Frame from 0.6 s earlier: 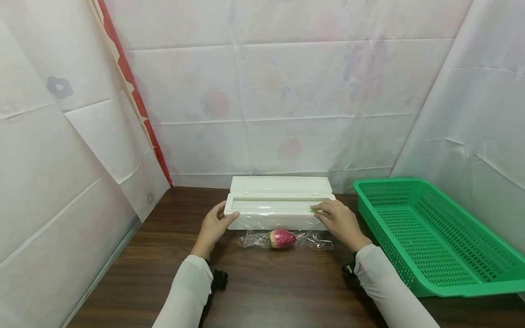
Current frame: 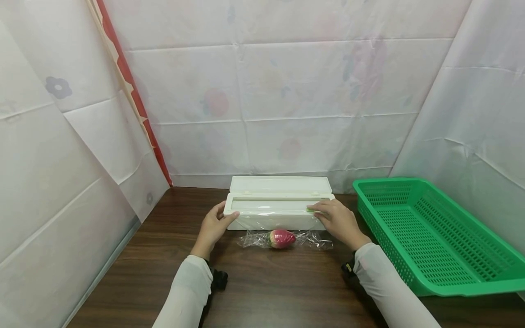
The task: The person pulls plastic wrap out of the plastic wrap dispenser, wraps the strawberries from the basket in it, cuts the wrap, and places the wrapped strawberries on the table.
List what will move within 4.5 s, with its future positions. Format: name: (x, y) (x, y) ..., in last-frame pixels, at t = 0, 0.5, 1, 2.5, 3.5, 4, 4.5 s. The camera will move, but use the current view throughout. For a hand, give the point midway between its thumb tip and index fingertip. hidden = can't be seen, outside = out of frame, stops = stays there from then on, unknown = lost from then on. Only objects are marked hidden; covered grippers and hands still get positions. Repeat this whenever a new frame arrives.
right hand: (305, 213) (304, 213) (310, 208) (298, 213) (295, 213) stops

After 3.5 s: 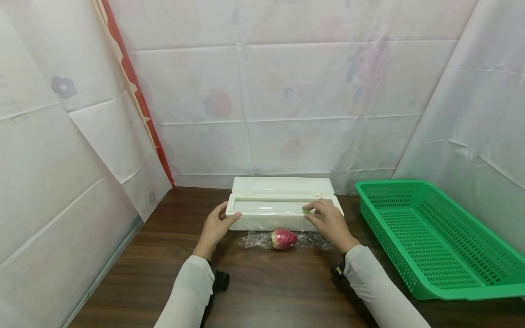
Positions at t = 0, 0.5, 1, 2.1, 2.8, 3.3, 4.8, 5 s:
green slide cutter of the wrap dispenser: (307, 211) (304, 211) (303, 211) (302, 211) (302, 211) (302, 211) (297, 211) (295, 211)
right hand: (297, 214) (296, 214) (295, 214) (301, 206) (290, 212) stops

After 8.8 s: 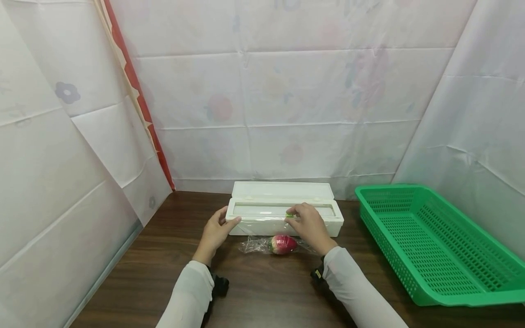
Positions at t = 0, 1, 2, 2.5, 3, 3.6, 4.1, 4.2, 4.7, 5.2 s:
green slide cutter of the wrap dispenser: (290, 216) (287, 216) (285, 215) (283, 216) (281, 216) stops
right hand: (279, 218) (278, 218) (277, 218) (276, 218) (275, 218) (274, 218) (276, 218) (278, 216) (268, 215) (267, 217)

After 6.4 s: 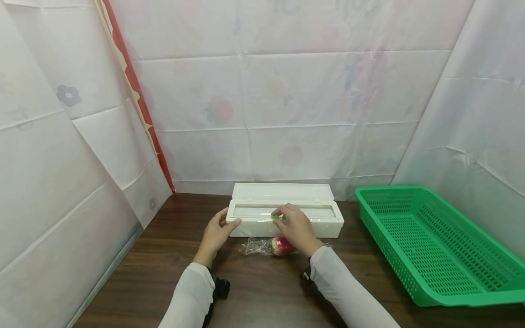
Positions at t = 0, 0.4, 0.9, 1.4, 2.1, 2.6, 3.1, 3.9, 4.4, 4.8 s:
green slide cutter of the wrap dispenser: (276, 217) (273, 217) (271, 216) (268, 217) stops
right hand: (266, 219) (265, 220) (263, 220) (263, 220) (262, 220) (262, 220) (266, 216) (255, 217) stops

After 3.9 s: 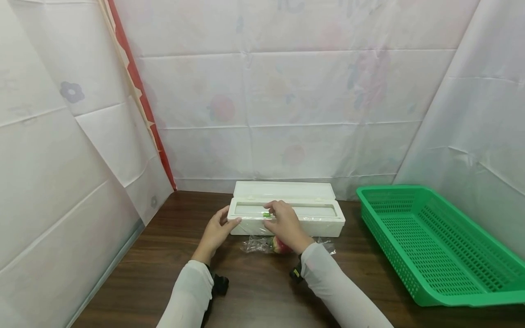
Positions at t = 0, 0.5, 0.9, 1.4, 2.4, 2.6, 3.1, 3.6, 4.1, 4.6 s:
green slide cutter of the wrap dispenser: (267, 215) (267, 215) (266, 215) (264, 215) (260, 215) (259, 216) (257, 216) stops

